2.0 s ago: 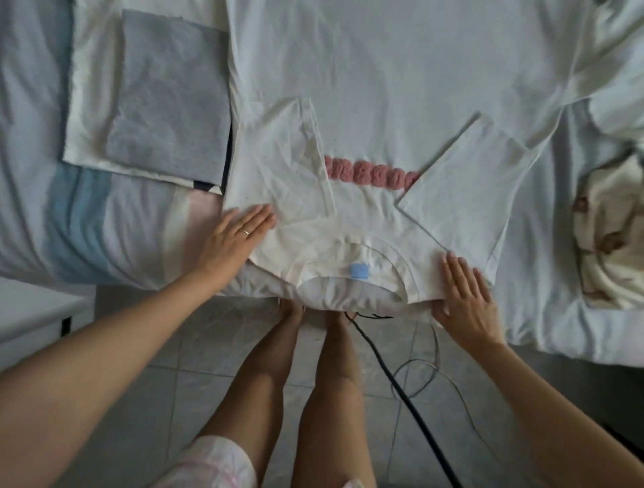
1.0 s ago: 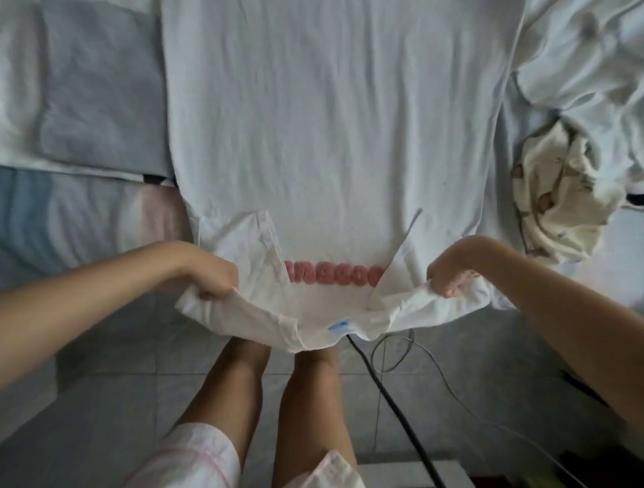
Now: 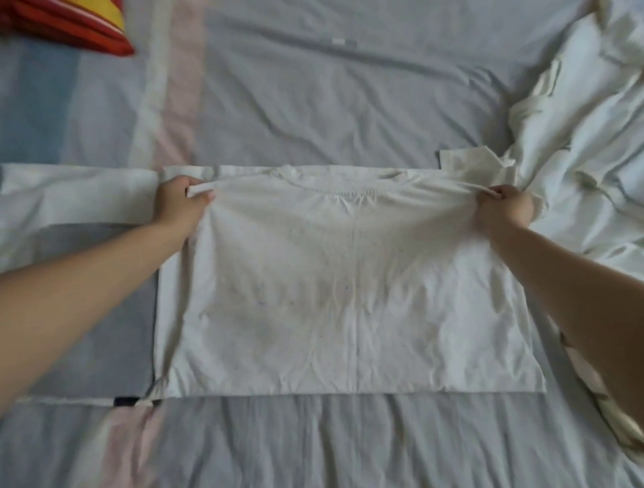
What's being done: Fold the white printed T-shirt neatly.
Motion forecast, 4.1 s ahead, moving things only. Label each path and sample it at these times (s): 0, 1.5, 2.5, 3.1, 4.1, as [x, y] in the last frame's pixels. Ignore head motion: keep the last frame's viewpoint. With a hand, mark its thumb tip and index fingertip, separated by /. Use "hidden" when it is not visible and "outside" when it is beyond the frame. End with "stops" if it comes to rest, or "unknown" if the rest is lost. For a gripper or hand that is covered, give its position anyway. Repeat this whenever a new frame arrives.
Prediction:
white T-shirt with pink lettering: [350, 282] [351, 269] [350, 283] [222, 304] hidden
left hand: [211, 191]/[207, 188] [204, 330]/[180, 321] [153, 375]/[151, 384] [134, 383]/[147, 342] unknown
right hand: [485, 193]/[482, 193] [473, 342]/[514, 324] [546, 380]/[539, 373] [156, 382]/[142, 347] unknown

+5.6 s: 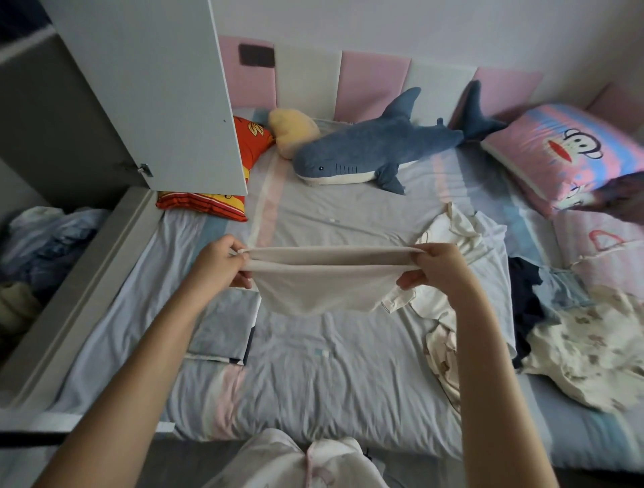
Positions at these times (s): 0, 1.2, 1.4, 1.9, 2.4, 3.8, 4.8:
white T-shirt with pink lettering: [327, 280] [329, 218] [329, 211] [313, 319] [309, 328] [312, 336] [317, 323]
left hand: [242, 252]/[245, 255] [273, 178]/[278, 171] [274, 219]/[276, 215] [259, 370]/[261, 369] [268, 357]/[266, 367] [300, 284]/[299, 271] [277, 350]/[278, 354]
right hand: [424, 263]/[403, 253] [402, 202]/[390, 191] [392, 243]/[378, 229] [346, 386]/[339, 384] [293, 286]/[298, 276] [341, 289]/[345, 277] [334, 354]/[338, 351]

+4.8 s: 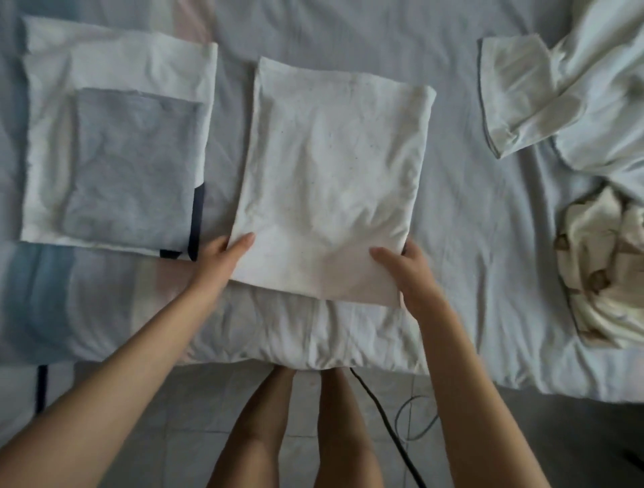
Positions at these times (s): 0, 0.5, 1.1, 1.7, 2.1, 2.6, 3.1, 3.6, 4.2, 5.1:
white T-shirt with pink lettering: [334, 181] outside outside outside [30, 151] outside [46, 139] [88, 143] [52, 136] hidden
left hand: [250, 237]/[252, 244] outside [11, 222]/[41, 231] [63, 226]/[41, 246] [34, 225]/[12, 230] [49, 215]/[42, 218] [59, 194]/outside [101, 191]/[56, 175] [95, 191]/[59, 173] [442, 258]/[394, 169]
right hand: [370, 249]/[376, 238] outside [158, 215]/[170, 205] [128, 68]/[139, 72] [169, 40]/[167, 33] [179, 156]/[201, 158] [102, 160]/[74, 118] [60, 77]/[29, 35] [221, 106]/[220, 67] [560, 201]/[599, 154]

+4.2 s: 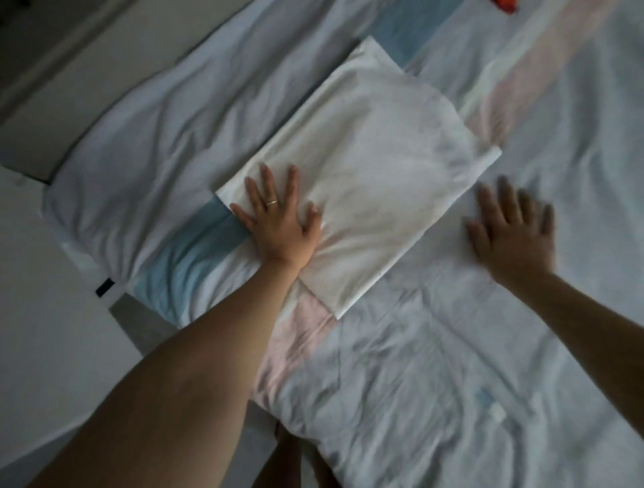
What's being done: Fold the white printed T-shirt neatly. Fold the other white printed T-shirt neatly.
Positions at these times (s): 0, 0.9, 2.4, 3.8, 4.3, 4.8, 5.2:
left hand: [313, 208]/[293, 173] outside/[601, 391] unknown
right hand: [473, 219]/[490, 186] outside unknown

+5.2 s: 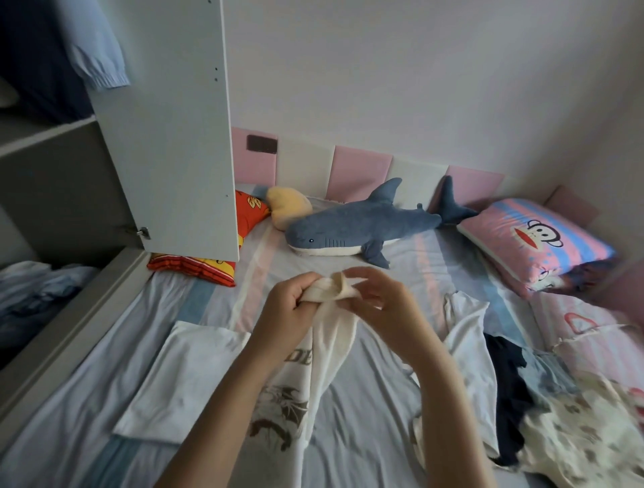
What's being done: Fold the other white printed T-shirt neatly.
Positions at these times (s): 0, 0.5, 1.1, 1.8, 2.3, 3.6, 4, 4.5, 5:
white Angel & Devil T-shirt: [297, 377] [336, 375] [363, 354] [338, 381] [373, 319] [371, 287] [384, 214] [332, 338] [318, 402]
left hand: [326, 287]/[331, 296] [345, 314]/[342, 315] [286, 315]/[286, 295] [297, 300]/[282, 284] [252, 240]/[256, 241] [292, 170]/[295, 170] [284, 161]/[288, 163] [242, 367]/[250, 367] outside
right hand: [338, 301]/[342, 279] [394, 266]/[376, 253] [467, 269]/[459, 255] [417, 335]/[449, 329] [509, 300]/[505, 288] [513, 234]/[504, 227] [502, 217]/[505, 213] [415, 407]/[409, 403] outside

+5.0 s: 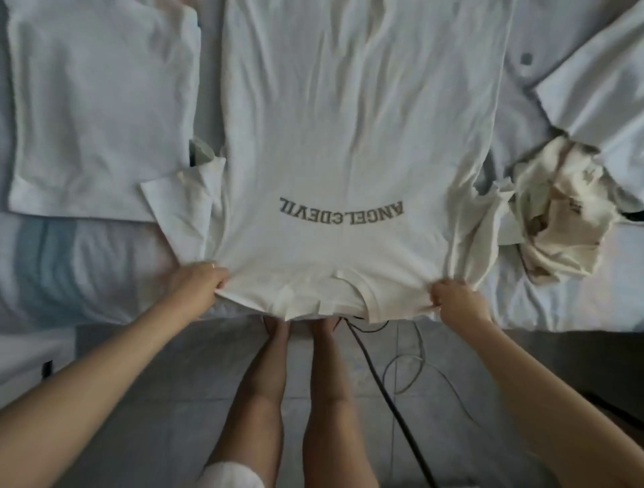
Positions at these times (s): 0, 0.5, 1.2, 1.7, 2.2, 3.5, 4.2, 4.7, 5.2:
white Angel & Devil T-shirt: [352, 151] [347, 162] [353, 115] [350, 121] [355, 113] [357, 106] [364, 117] [350, 103] [348, 102]
left hand: [208, 288]/[219, 287] [326, 224]/[333, 188] outside outside outside [378, 57]/[388, 27] outside outside outside
right hand: [448, 300]/[436, 299] [349, 217]/[351, 186] outside outside outside [401, 68]/[400, 34] [348, 5]/outside stops

